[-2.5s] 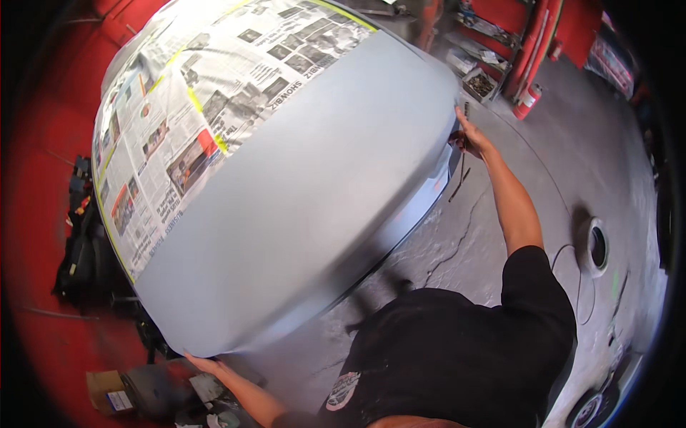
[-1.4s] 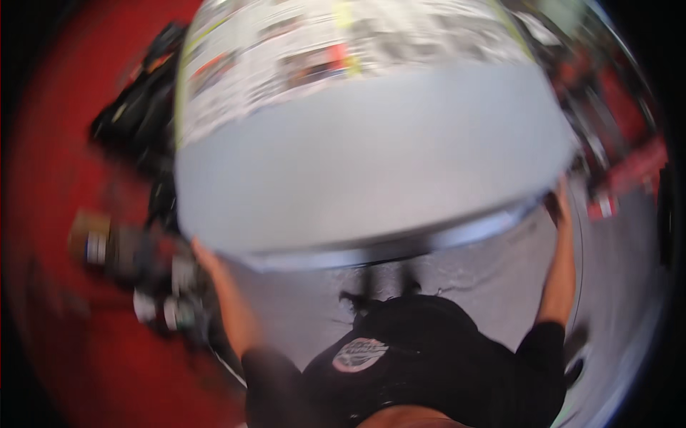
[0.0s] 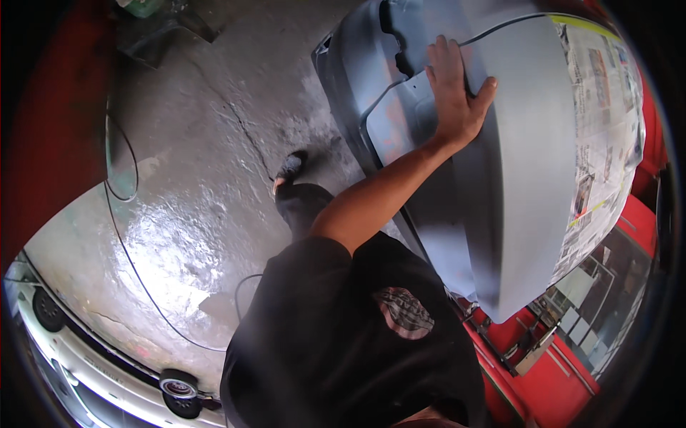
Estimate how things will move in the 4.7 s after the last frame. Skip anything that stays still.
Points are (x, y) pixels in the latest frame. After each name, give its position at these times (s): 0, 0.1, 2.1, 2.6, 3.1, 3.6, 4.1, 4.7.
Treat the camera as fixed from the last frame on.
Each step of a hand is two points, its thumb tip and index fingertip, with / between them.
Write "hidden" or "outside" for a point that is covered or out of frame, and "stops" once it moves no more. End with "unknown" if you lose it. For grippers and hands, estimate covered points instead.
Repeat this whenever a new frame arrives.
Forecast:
gray primed car trunk lid: (498, 177) (498, 178) (476, 222) (477, 223) (489, 215) (509, 201) (488, 171) (480, 174)
metal T-handle socket wrench: hidden hidden (441, 295) (438, 299) (478, 318) (462, 308) (464, 311) (464, 315)
right hand: (482, 318)/(473, 316) (482, 317)/(473, 315) (457, 296)/(462, 291) (459, 298)/(461, 293) (484, 307)/(500, 304) (488, 288)/(500, 287) (490, 292)/(500, 290) (492, 292)/(502, 291)

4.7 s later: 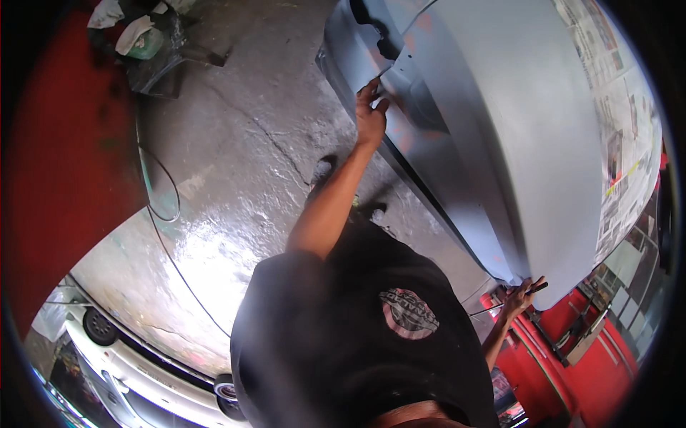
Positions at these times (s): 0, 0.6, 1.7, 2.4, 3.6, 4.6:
gray primed car trunk lid: (498, 150) (512, 167) (538, 257) (540, 252) (541, 254) (536, 249)
metal T-handle socket wrench: (502, 305) hidden (485, 282) stops
left hand: (384, 101)/(376, 79) (538, 258)/(558, 260) (540, 234)/(551, 222) (540, 234)/(550, 219) (542, 233)/(551, 215) (537, 226)/(546, 215)
right hand: (529, 279)/(541, 277) (518, 275)/(538, 272) (503, 281)/(508, 275) (502, 277)/(505, 270) (502, 280)/(507, 274) (501, 277)/(502, 270)

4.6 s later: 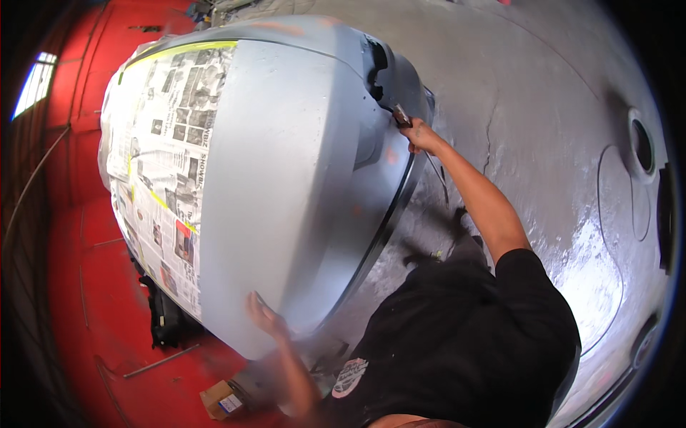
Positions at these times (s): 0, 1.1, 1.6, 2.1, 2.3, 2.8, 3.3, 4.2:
gray primed car trunk lid: (300, 198) (269, 266) (265, 307) (267, 298) (268, 291) (271, 287) (269, 288) (269, 304)
metal T-handle socket wrench: (426, 152) (369, 244) (377, 220) (380, 206) (379, 208) (384, 216) (376, 226) (382, 223)
left hand: (262, 309)/(255, 293) (270, 299)/(258, 293) (258, 349)/(251, 351) (271, 344)/(270, 339) (284, 334)/(284, 335) (289, 329)/(289, 336) (291, 331)/(291, 336) (274, 348)/(263, 350)
right hand: (403, 132)/(399, 123) (327, 228)/(331, 169) (314, 205)/(327, 160) (320, 186)/(333, 166) (319, 188)/(333, 165) (322, 193)/(334, 160) (318, 198)/(331, 181) (323, 196)/(335, 170)

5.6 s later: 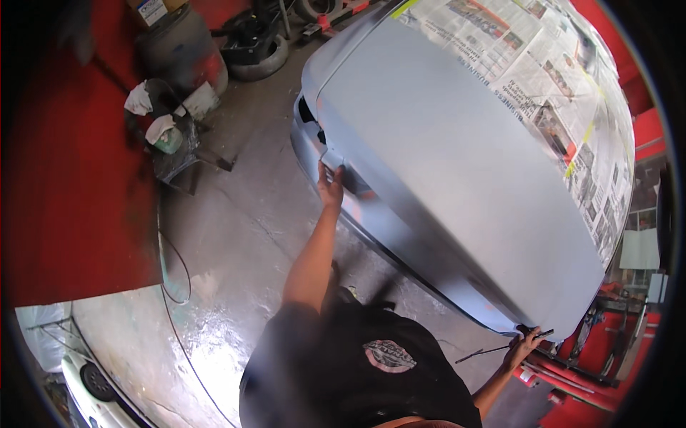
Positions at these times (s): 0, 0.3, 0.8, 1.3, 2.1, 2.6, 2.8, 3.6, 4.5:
gray primed car trunk lid: (456, 193) (457, 193) (448, 190) (467, 220) (470, 215) (482, 224) (482, 219) (516, 201) (590, 77)
metal T-handle socket wrench: (502, 347) (501, 346) (496, 347) (495, 350) (494, 347) (512, 365) (509, 383) (403, 346) (389, 334)
left hand: (340, 168)/(322, 160) (340, 168)/(321, 161) (341, 171)/(326, 165) (330, 162)/(322, 155) (322, 156)/(311, 147) (318, 160)/(297, 141) (318, 159)/(311, 138) (305, 76)/(302, 45) unknown
right hand: (540, 328)/(546, 328) (540, 327)/(546, 325) (535, 331)/(541, 330) (533, 324)/(539, 337) (537, 320)/(540, 333) (555, 333)/(561, 338) (555, 361)/(558, 356) (438, 334)/(421, 330) (363, 334)/(366, 331)

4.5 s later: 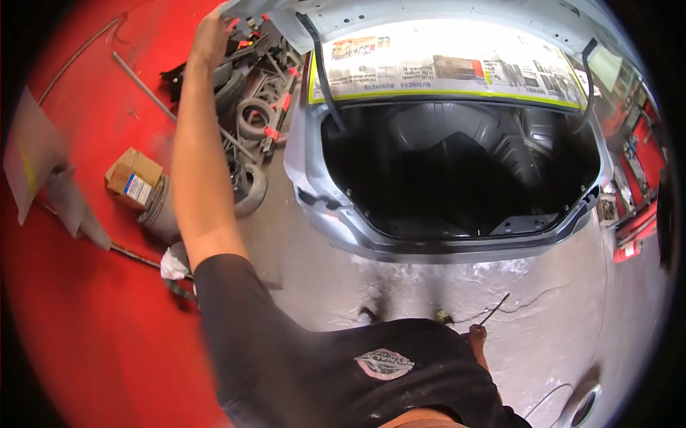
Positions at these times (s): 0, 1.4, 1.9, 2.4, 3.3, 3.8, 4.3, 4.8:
gray primed car trunk lid: (439, 11) (394, 6) (366, 2) stops
metal T-handle socket wrench: (489, 315) (373, 108) (317, 82) (307, 55) (326, 37) (315, 29) (307, 27) (317, 30)
left hand: (229, 21)/(240, 5) outside (293, 21)/(301, 18) (310, 34)/(322, 37) (321, 19)/(336, 24) (307, 37)/(330, 20) (293, 38)/(296, 23) (315, 16)/(326, 22)
right hand: (469, 330)/(470, 327) (370, 142)/(376, 128) (298, 103)/(325, 102) (294, 71)/(308, 63) (314, 46)/(327, 44) (320, 43)/(311, 55) (316, 56)/(325, 42) (307, 43)/(320, 36)

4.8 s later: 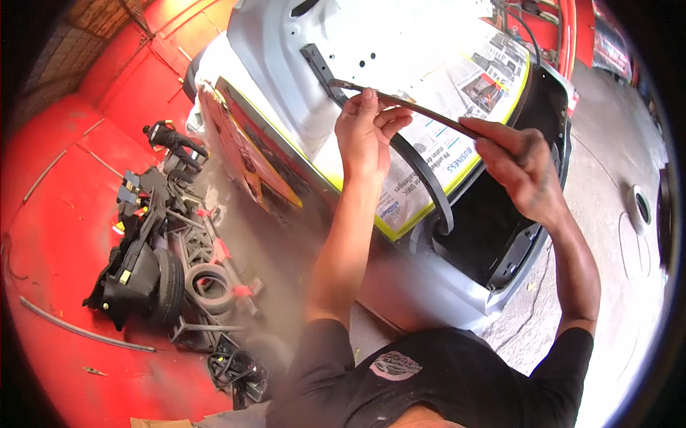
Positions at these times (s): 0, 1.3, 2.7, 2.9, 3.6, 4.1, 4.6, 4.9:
gray primed car trunk lid: (354, 43) (354, 43) (350, 45) (329, 47) (330, 38) (322, 38) (327, 32) (327, 31)
metal T-handle socket wrench: (423, 111) (397, 61) (461, 81) (448, 109) (376, 75) (368, 84) (380, 83) (380, 81)
left hand: (368, 87)/(377, 94) (540, 86)/(500, 17) (318, 130)/(325, 137) (309, 137)/(329, 140) (317, 131)/(331, 130) (314, 133)/(333, 132) stops
right hand: (487, 149)/(472, 124) (491, 95)/(477, 79) (512, 135)/(494, 115) (475, 132)/(462, 129) (357, 100)/(360, 88) (344, 95)/(349, 92) (348, 87)/(348, 93) (349, 88)/(350, 90)

